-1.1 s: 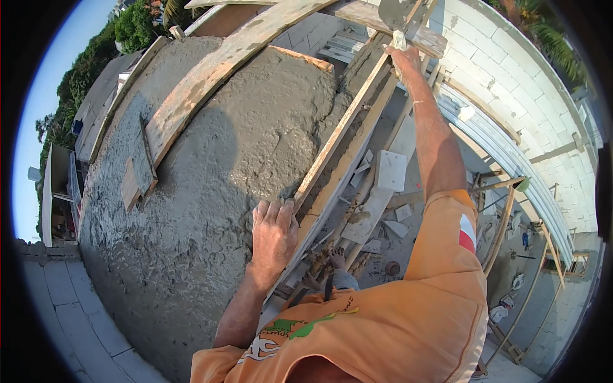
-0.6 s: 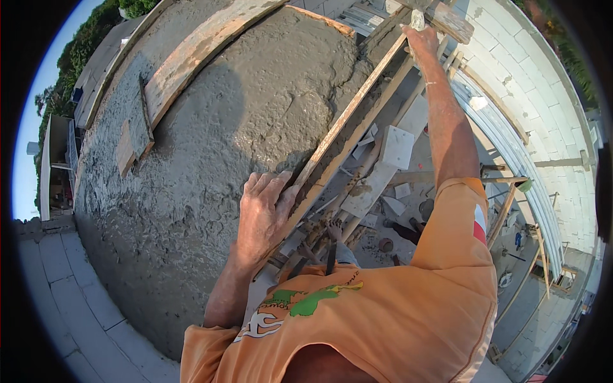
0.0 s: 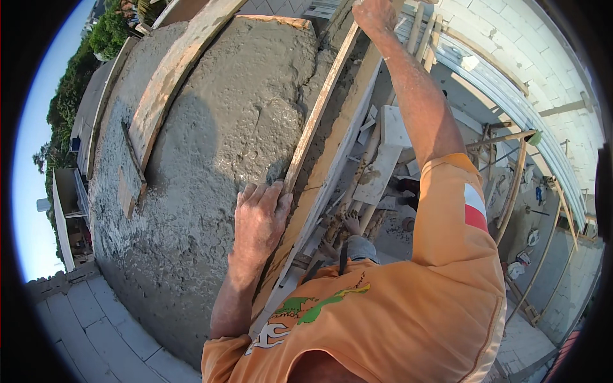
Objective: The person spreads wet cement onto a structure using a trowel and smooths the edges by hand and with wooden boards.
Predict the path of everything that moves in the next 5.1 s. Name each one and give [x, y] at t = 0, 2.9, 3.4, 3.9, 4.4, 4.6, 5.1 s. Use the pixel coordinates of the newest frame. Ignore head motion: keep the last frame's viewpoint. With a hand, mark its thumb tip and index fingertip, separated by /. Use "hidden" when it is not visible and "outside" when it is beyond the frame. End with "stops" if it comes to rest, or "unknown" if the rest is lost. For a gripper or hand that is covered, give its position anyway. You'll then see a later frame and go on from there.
metal trowel with a wooden handle: hidden outside [356, 5] outside outside [407, 6] [431, 88]
left hand: [288, 196]/[281, 182] [285, 190]/[287, 156] [286, 189]/[286, 152] [288, 186]/[289, 151] [288, 186]/[291, 151] [286, 188]/[282, 152] [240, 203]/[216, 176]
right hand: [353, 4]/outside outside outside [295, 19]/[300, 16] [321, 15]/[327, 13] [368, 33]/[376, 32] [405, 113]/[409, 111]

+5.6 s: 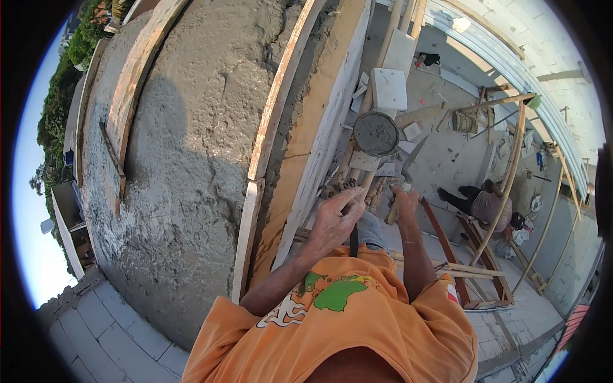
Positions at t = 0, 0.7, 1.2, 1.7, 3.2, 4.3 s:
metal trowel with a wooden handle: [406, 172] [399, 161] [378, 141] [376, 139] [253, 83] [228, 159]
left hand: [363, 206]/[363, 185] [319, 231]/[315, 226] [296, 260]/[291, 255] [301, 265]/[296, 260] [270, 176]/[297, 147] [285, 169]/[304, 145]
right hand: [395, 186]/[396, 182] [405, 177]/[408, 174] [378, 150]/[380, 149] [375, 153]/[380, 147] [296, 44]/[241, 57] [279, 122]/[233, 131]

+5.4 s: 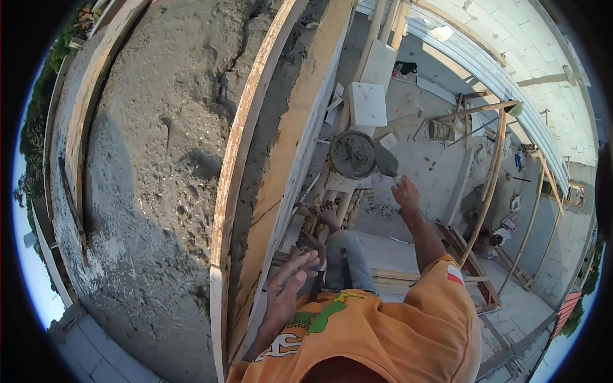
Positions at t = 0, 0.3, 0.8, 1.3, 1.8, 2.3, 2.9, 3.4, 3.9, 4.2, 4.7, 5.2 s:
metal trowel with a wooden handle: [388, 165] [374, 162] [353, 160] [354, 159] [372, 167] [445, 66] [229, 20] [234, 62] [249, 62] outside [401, 165] [368, 171]
left hand: [301, 270]/[308, 252] [296, 285]/[299, 275] [283, 289]/[281, 283] [279, 289]/[277, 283] [284, 290]/[284, 279] [309, 268]/[300, 220] [268, 212]/[268, 168] [269, 210]/[267, 166] [269, 212]/[265, 167] [274, 214]/[270, 169] [321, 268]/[322, 253] [288, 274]/[285, 264]
right hand: [394, 184]/[402, 180] [382, 172]/[384, 169] [357, 170]/[359, 170] [356, 174]/[362, 169] [381, 186]/[385, 177] [511, 126]/[498, 82] outside [345, 30]/[299, 15] [356, 56]/[309, 21] [399, 39]/outside [407, 187]/[414, 182] [378, 186]/[378, 186]

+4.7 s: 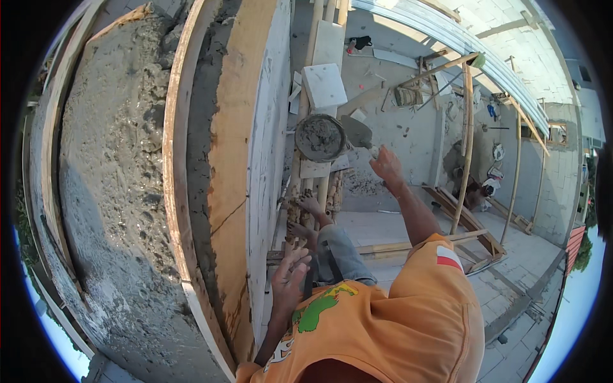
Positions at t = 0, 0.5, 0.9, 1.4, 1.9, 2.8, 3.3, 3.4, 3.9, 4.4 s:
metal trowel with a wooden handle: [360, 136] [331, 151] [332, 137] [321, 148] [314, 145] [369, 108] [163, 211] [152, 249] [161, 273] [186, 315]
left hand: [302, 262]/[300, 246] [276, 275]/[271, 266] [270, 284]/[266, 278] [271, 290]/[267, 286] [274, 291]/[270, 287] [281, 292]/[276, 267] [226, 302]/[229, 269] [226, 303]/[232, 270] [220, 305]/[233, 272] [232, 295]/[238, 266]
right hand: [372, 157]/[379, 150] [345, 163]/[344, 163] [341, 147]/[343, 144] [327, 156]/[329, 154] [324, 159]/[326, 154] [430, 136]/[410, 106] [201, 201]/[147, 177] [173, 231]/[127, 233] [174, 250]/[141, 275] [246, 339]/[190, 318]

